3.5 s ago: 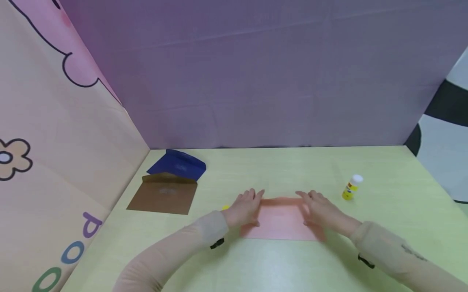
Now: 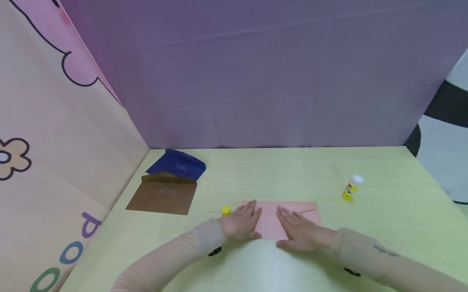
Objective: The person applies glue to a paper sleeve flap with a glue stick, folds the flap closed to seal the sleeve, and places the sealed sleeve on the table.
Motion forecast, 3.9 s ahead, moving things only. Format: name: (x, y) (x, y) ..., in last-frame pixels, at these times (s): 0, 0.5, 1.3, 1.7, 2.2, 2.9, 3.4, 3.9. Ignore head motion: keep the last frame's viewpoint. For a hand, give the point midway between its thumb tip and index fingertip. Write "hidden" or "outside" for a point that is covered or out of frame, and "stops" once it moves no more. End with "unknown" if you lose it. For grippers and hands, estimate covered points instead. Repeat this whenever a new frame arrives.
pink paper envelope: (279, 220) (280, 220) (281, 220) (281, 220) (281, 220) (281, 216) (281, 203) (279, 186)
right hand: (276, 226) (284, 225) (300, 224) (302, 226) (309, 236) (306, 231) (301, 214) (299, 194)

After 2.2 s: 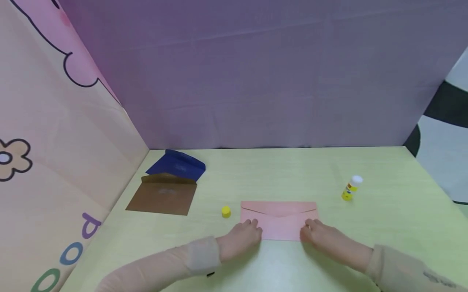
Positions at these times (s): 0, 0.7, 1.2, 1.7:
pink paper envelope: (281, 220) (281, 217) (280, 204) (279, 186)
left hand: (255, 238) (259, 231) (262, 215) (264, 196)
right hand: (309, 237) (306, 231) (301, 214) (299, 194)

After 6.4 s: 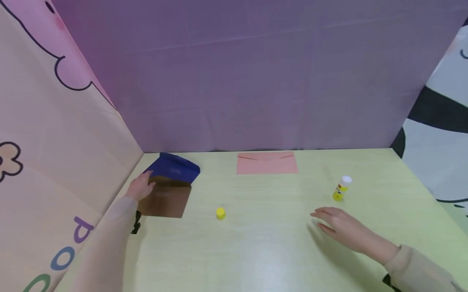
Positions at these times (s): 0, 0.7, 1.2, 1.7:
brown paper envelope: (162, 199) (164, 202) (166, 199) (173, 187)
left hand: (155, 176) (155, 183) (155, 179) (161, 166)

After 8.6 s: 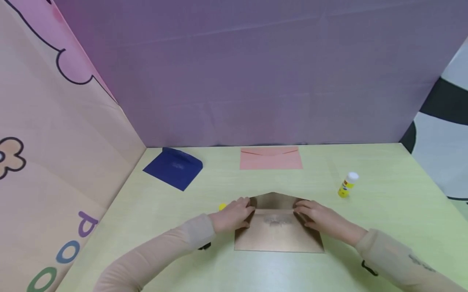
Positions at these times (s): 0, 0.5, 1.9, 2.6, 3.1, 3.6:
right hand: (301, 217) (301, 217) (336, 197) (354, 186) (348, 184) (339, 182)

